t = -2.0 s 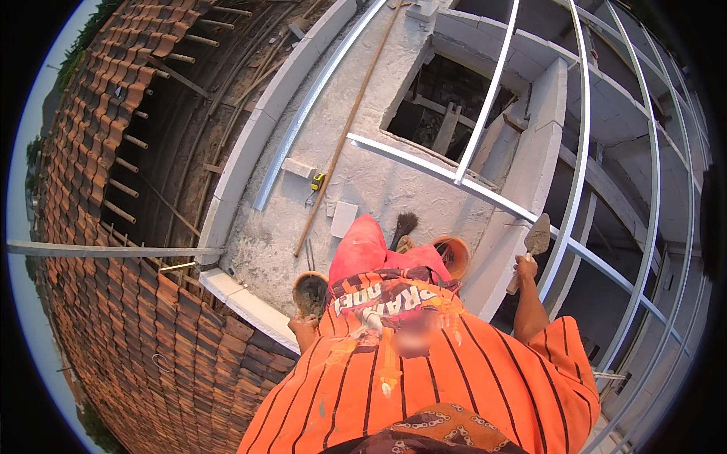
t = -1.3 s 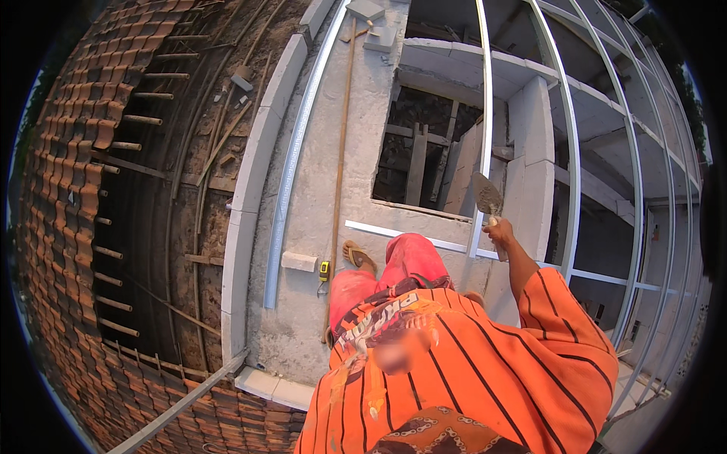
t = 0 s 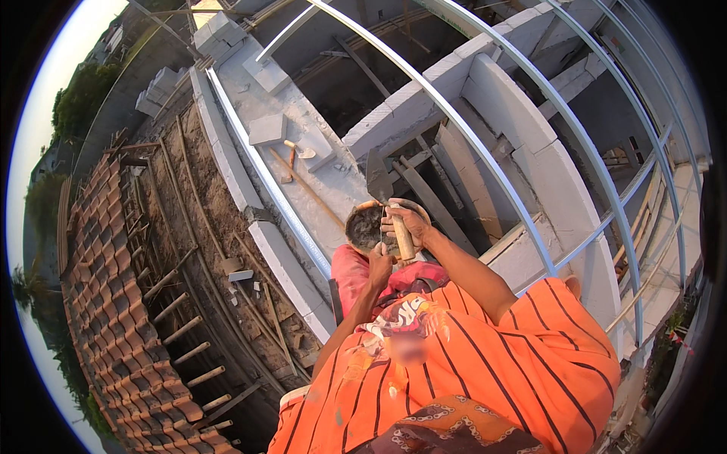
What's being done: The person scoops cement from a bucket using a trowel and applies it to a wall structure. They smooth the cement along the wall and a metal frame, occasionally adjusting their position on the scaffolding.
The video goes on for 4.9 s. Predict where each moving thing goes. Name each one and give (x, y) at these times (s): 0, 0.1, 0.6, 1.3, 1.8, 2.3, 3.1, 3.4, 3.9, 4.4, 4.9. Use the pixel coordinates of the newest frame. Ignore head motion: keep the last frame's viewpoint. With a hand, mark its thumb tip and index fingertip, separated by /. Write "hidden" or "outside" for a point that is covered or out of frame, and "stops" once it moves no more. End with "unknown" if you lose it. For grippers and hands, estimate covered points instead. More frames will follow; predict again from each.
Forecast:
metal trowel with wooden handle: (389, 204) (409, 176) (434, 227) (408, 289) (428, 293) (427, 296) (409, 300) (393, 305) (392, 300) (391, 291) (392, 294)
orange bucket of cement: (375, 228) (381, 208) (405, 202) (406, 259) (402, 264) stops
left hand: (393, 259)/(386, 256) (403, 240)/(403, 231) (372, 196)/(381, 191) (407, 77)/(400, 80) (420, 70)/(418, 71) (420, 70)/(423, 75) (419, 64)/(421, 65) (422, 65)/(421, 63) (418, 64)/(418, 64) (414, 63)/(419, 66) (424, 66)/(427, 71)
right hand: (389, 209)/(388, 215) (405, 184)/(403, 191) (431, 221)/(423, 219) (409, 286)/(403, 286) (431, 291)/(428, 290) (430, 292)/(430, 292) (407, 295)/(404, 297) (378, 297)/(380, 306) (387, 299)/(386, 305) (387, 290)/(381, 293) (394, 297)/(389, 299)

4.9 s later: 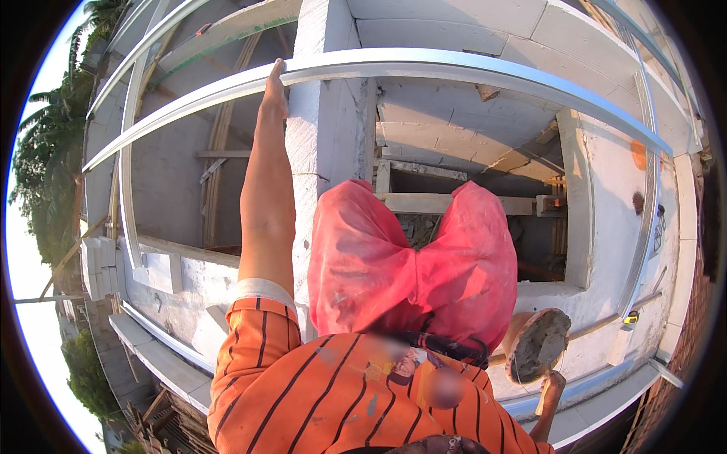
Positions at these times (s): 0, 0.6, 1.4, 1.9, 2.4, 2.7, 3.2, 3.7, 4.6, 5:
metal trowel with wooden handle: (545, 369) (559, 221) (359, 79) (350, 76) (345, 70) (338, 62) (340, 74) (392, 141) (346, 76) (340, 75)
right hand: (551, 371)/(548, 377) (572, 247)/(576, 252) (378, 69)/(393, 78) (362, 64)/(377, 73) (366, 61)/(377, 64) (378, 87)/(375, 64) (372, 93)/(375, 93) (392, 151)/(401, 159) (373, 107)/(378, 101) (370, 102)/(375, 100)

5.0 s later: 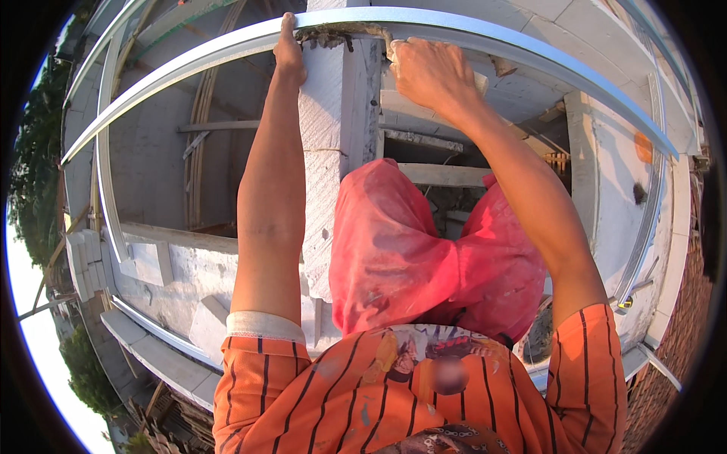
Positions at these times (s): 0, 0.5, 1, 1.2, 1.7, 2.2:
metal trowel with wooden handle: (370, 34) (369, 33) (375, 32) (376, 30) (365, 30) (415, 85)
right hand: (406, 70)/(411, 67) (400, 65)/(410, 62) (412, 71)/(417, 66) (414, 67)/(417, 63) (405, 67)/(413, 64) (426, 112)/(434, 108)

